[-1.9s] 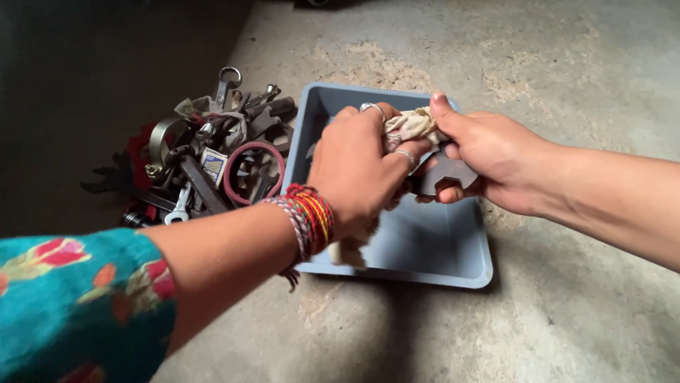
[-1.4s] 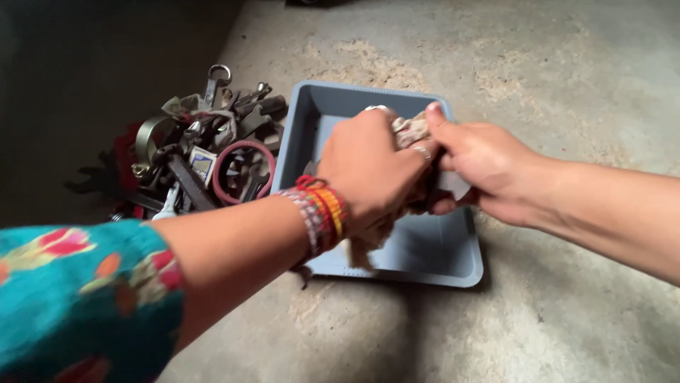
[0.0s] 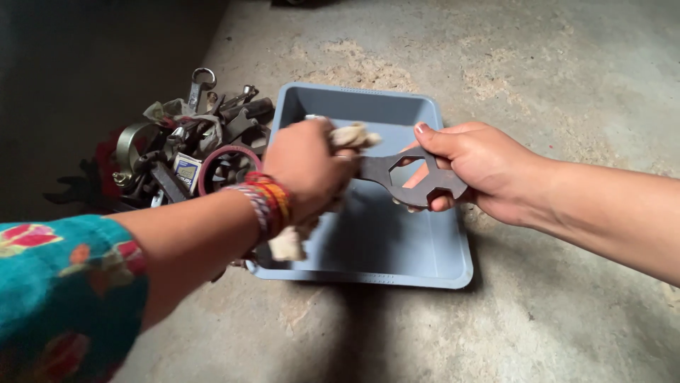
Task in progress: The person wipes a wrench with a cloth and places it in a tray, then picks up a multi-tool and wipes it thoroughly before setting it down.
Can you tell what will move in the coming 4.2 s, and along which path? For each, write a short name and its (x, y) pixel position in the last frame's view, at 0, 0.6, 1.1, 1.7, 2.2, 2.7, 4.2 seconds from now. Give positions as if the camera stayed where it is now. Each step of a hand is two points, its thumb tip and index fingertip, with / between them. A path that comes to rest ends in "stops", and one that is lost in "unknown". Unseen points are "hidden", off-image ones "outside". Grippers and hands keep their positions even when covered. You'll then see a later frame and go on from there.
flat dark multi-hole wrench: (380, 170) (386, 166) (417, 190) (392, 157) (400, 110) (379, 96) (439, 81)
stained beige cloth: (324, 191) (330, 190) (366, 195) (327, 203) (257, 178) (288, 129) (373, 156)
left hand: (351, 154)/(336, 152) (353, 158)/(338, 144) (387, 168)/(385, 153) (360, 167)/(358, 104) (329, 128)/(326, 110) (348, 40)/(324, 30) (415, 24)/(402, 8)
right hand: (418, 121)/(402, 158) (428, 127)/(408, 158) (427, 121)/(414, 161) (422, 134)/(411, 152) (421, 94)/(416, 122) (398, 44)/(367, 93) (415, 6)/(399, 44)

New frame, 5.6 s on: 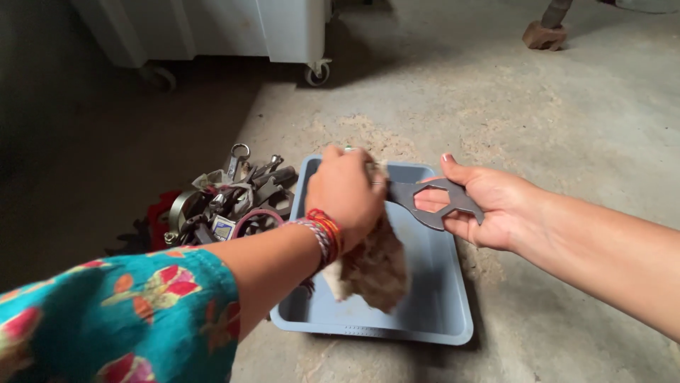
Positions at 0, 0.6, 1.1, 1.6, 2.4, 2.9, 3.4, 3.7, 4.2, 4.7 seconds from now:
flat dark multi-hole wrench: (404, 195) (380, 204) (379, 205) (382, 209) (419, 225) (384, 208) (436, 219) (422, 223) (446, 214) (449, 207)
stained beige cloth: (370, 255) (334, 270) (330, 260) (331, 263) (353, 277) (329, 259) (377, 273) (370, 275) (369, 280) (397, 267)
left hand: (377, 174)/(368, 168) (346, 178)/(333, 177) (351, 181)/(345, 169) (350, 188)/(344, 180) (394, 202)/(385, 188) (348, 198)/(347, 182) (415, 211)/(406, 194) (391, 199)/(384, 189) (421, 230)/(407, 205) (434, 188)/(424, 175)
right hand: (445, 156)/(429, 181) (415, 173)/(413, 187) (417, 171)/(411, 192) (423, 173)/(414, 195) (424, 176)/(416, 193) (426, 175)/(420, 193) (424, 170)/(421, 188) (426, 175)/(418, 195) (428, 176)/(425, 187) (431, 162)/(415, 166)

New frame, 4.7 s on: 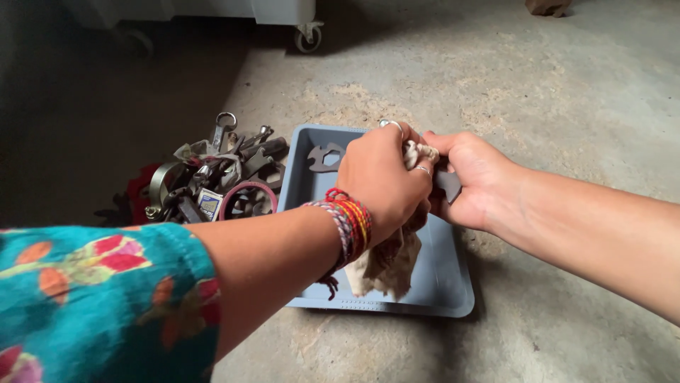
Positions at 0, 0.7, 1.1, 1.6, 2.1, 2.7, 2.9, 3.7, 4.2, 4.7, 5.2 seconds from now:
flat dark multi-hole wrench: (444, 183) (435, 181) (441, 170) (423, 150) (419, 148) (423, 153) (417, 153) (412, 148) (444, 154) (425, 145) (433, 131)
stained beige cloth: (388, 245) (351, 252) (383, 231) (377, 224) (355, 234) (374, 228) (359, 231) (343, 220) (395, 220) (376, 230) (395, 222)
left hand: (429, 161)/(419, 148) (410, 191)/(401, 169) (423, 151)/(412, 134) (404, 132)/(387, 126) (397, 162)/(388, 146) (402, 141)/(391, 126) (391, 166)/(387, 143) (372, 171)/(364, 148) (430, 146)/(418, 130) (385, 149)/(389, 130) (417, 137)/(399, 137)
right hand: (426, 134)/(409, 139) (426, 134)/(417, 149) (424, 114)/(415, 130) (418, 114)/(395, 131) (428, 111)/(407, 141) (426, 115)/(395, 133) (434, 117)/(399, 139) (436, 108)/(402, 133) (440, 106)/(410, 125) (436, 108)/(403, 128) (441, 100)/(419, 121)

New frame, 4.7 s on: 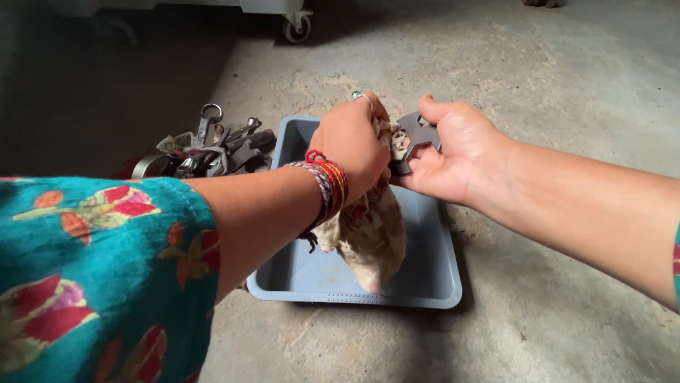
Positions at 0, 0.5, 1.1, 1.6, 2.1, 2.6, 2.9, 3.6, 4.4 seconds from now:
flat dark multi-hole wrench: (414, 136) (422, 122) (421, 135) (438, 130) (420, 138) (423, 138) (411, 146) (420, 137) (420, 140)
stained beige cloth: (367, 221) (385, 213) (369, 212) (389, 212) (366, 219) (381, 205) (360, 211) (379, 211) (369, 209)
left hand: (374, 141)/(378, 121) (406, 128)/(388, 129) (392, 152)/(380, 140) (417, 128)/(403, 118) (395, 153)/(382, 144) (407, 124)/(392, 114) (389, 140)/(383, 125) (404, 124)/(391, 109) (406, 129)/(394, 128)
right hand: (425, 99)/(392, 120) (429, 91)/(408, 113) (428, 101)/(402, 122) (436, 99)/(412, 118) (427, 105)/(407, 126) (419, 107)/(388, 126) (417, 115)/(391, 131) (420, 110)/(390, 124) (418, 111)/(394, 125)

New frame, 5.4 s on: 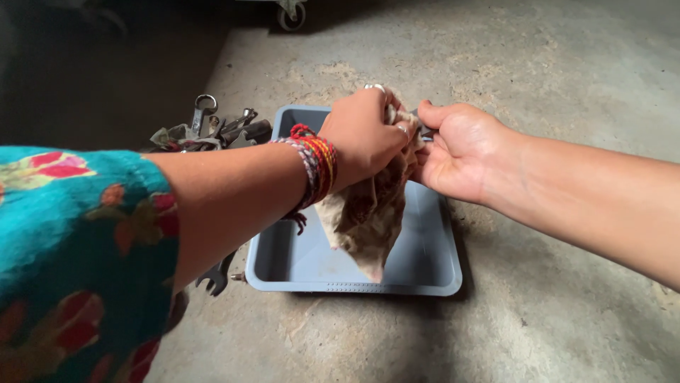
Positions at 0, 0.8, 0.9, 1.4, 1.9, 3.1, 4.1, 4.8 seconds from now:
flat dark multi-hole wrench: (424, 130) (415, 125) (418, 125) (409, 134) hidden (415, 129) (443, 152) (416, 137)
stained beige cloth: (369, 204) (358, 199) (365, 201) (353, 205) (397, 203) (360, 205) (367, 225) (374, 198)
left hand: (411, 125)/(397, 119) (400, 133)/(382, 138) (405, 126)/(388, 127) (383, 130)/(371, 118) (447, 135)/(418, 126) (378, 133)/(358, 132) (428, 171)/(416, 153) (386, 128)/(382, 127)
right hand: (423, 102)/(396, 120) (420, 103)/(392, 125) (421, 101)/(392, 120) (416, 110)/(392, 122) (454, 110)/(428, 120) (463, 98)/(416, 116) (435, 139)/(422, 142) (412, 99)/(406, 116)

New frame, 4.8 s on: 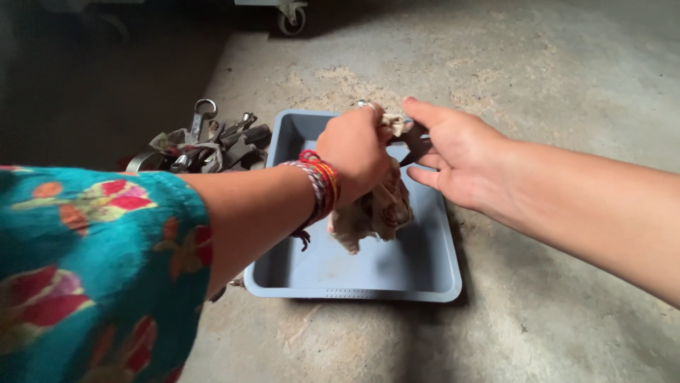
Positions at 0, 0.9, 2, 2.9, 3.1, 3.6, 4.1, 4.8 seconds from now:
flat dark multi-hole wrench: (412, 141) (378, 162) (375, 157) (360, 171) (354, 173) (373, 130) (369, 154) (351, 168)
stained beige cloth: (372, 202) (341, 199) (344, 204) (313, 200) (295, 197) (347, 186) (320, 181) (311, 187)
left hand: (383, 133)/(379, 132) (362, 123)/(373, 111) (385, 116)/(353, 57) (361, 124)/(383, 76) (360, 116)/(385, 80) (363, 105)/(343, 86) (358, 125)/(359, 113) (348, 118)/(357, 96)
right hand: (408, 104)/(402, 121) (384, 140)/(404, 129) (405, 159)/(401, 131) (390, 149)/(392, 135) (376, 154)/(385, 148) (384, 147)/(393, 126) (382, 148)/(389, 125) (375, 147)/(379, 124)

